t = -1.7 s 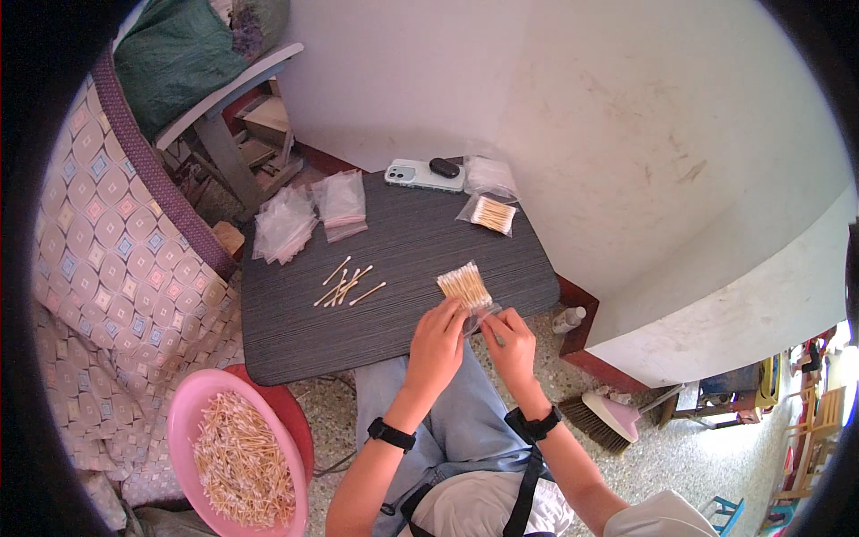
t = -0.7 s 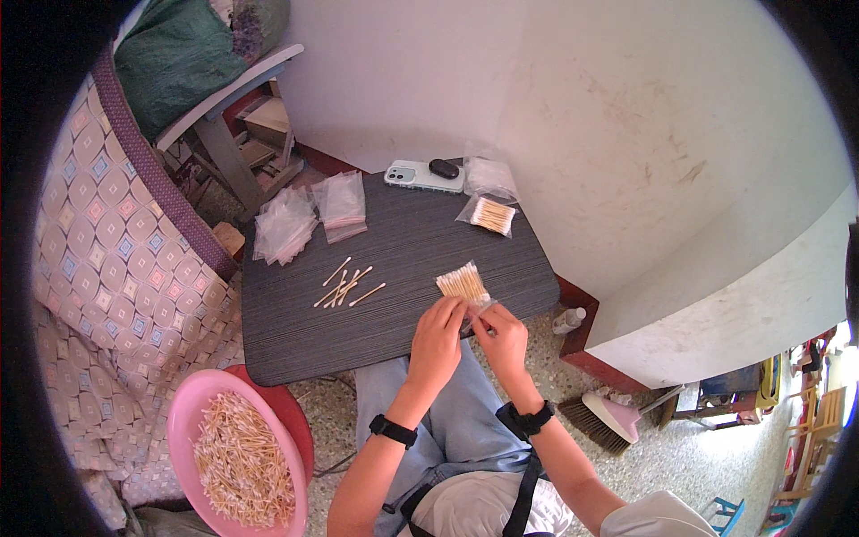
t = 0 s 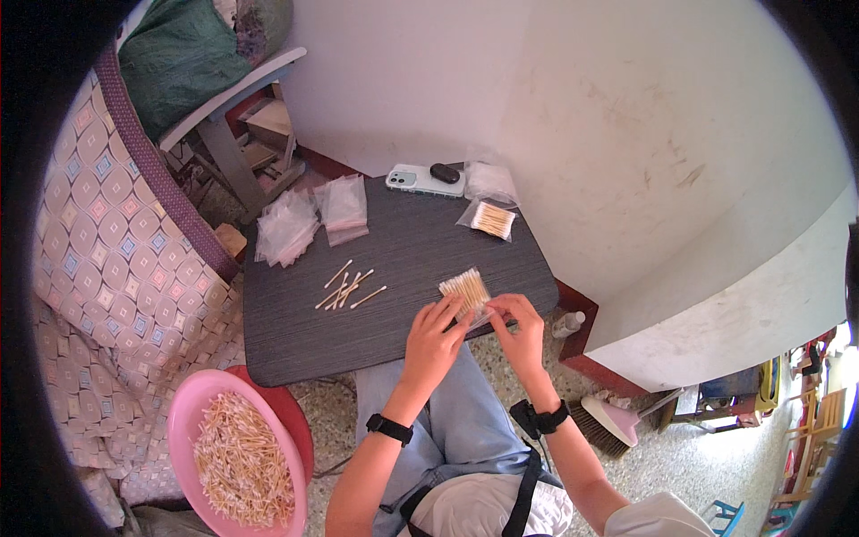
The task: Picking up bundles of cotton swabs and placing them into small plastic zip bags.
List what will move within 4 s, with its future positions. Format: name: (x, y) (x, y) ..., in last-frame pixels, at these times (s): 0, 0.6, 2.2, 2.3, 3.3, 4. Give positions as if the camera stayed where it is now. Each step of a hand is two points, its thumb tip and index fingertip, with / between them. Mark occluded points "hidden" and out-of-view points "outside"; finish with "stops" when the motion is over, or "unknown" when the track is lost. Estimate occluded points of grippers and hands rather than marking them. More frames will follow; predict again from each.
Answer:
clear zip bag of cotton swabs: (467, 294) (452, 328) (451, 312) (451, 312) (449, 316) (451, 325)
left hand: (465, 330)/(471, 312) (445, 312)/(446, 306) (445, 310)/(447, 307) (446, 310)/(448, 307) (433, 311)/(446, 315) (427, 315)/(439, 316)
right hand: (491, 313)/(491, 301) (461, 312)/(456, 305) (453, 311)/(448, 301) (453, 311)/(448, 302) (456, 316)/(449, 310) (470, 308)/(467, 323)

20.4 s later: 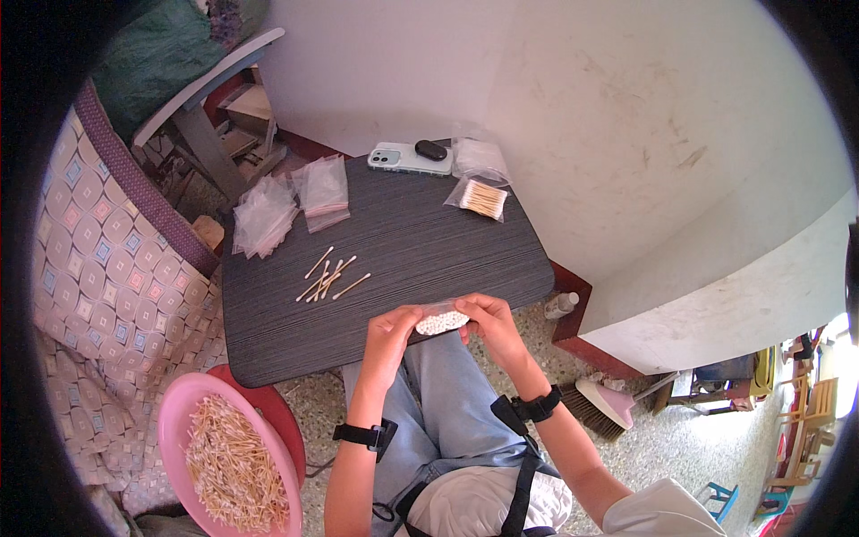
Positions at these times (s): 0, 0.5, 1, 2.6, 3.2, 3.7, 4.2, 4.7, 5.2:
clear zip bag of cotton swabs: (442, 321) (443, 307) (468, 244) (467, 257) stops
small bunch of cotton swabs: (327, 279) (327, 279) (327, 279) (337, 278) (359, 309) (361, 317) (358, 320) (356, 324) (365, 323)
left hand: (416, 310)/(430, 310) (422, 295)/(429, 289) (468, 265)/(461, 256) (317, 299)/(315, 295) (347, 312)/(343, 307) (365, 344)/(350, 314) (331, 293)/(328, 281) (341, 324)/(337, 302) (343, 324)/(332, 298)

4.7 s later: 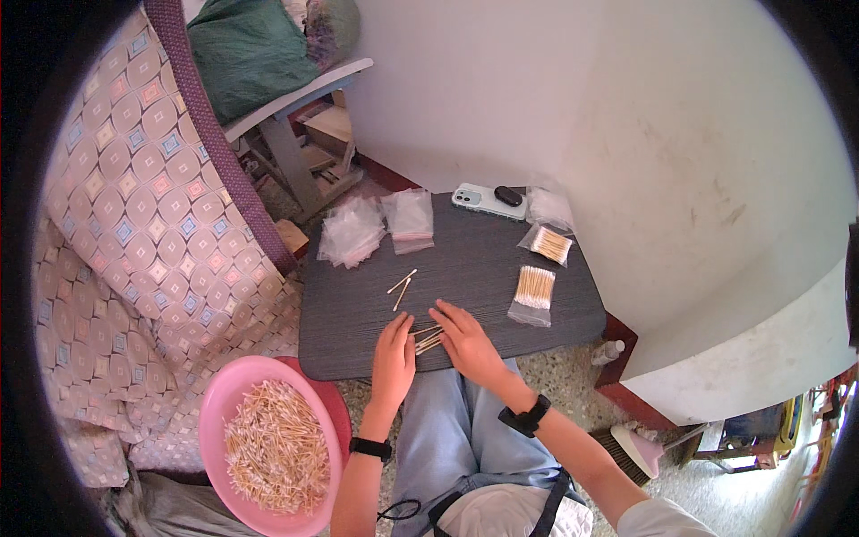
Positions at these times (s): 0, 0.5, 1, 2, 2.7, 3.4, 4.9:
small bunch of cotton swabs: (428, 340) (436, 340) (434, 340) (436, 343) (438, 343) (465, 372) (538, 334)
left hand: (412, 339)/(411, 319) (414, 339)/(406, 315) (414, 337)/(410, 316) (431, 347)/(427, 343) (431, 347)/(426, 341) (457, 375)/(461, 372) (528, 328)/(529, 318)
right hand: (445, 334)/(434, 313) (448, 330)/(438, 307) (453, 335)/(448, 309) (448, 345)/(446, 344) (452, 349)/(447, 340) (485, 384)/(470, 369) (545, 344)/(543, 340)

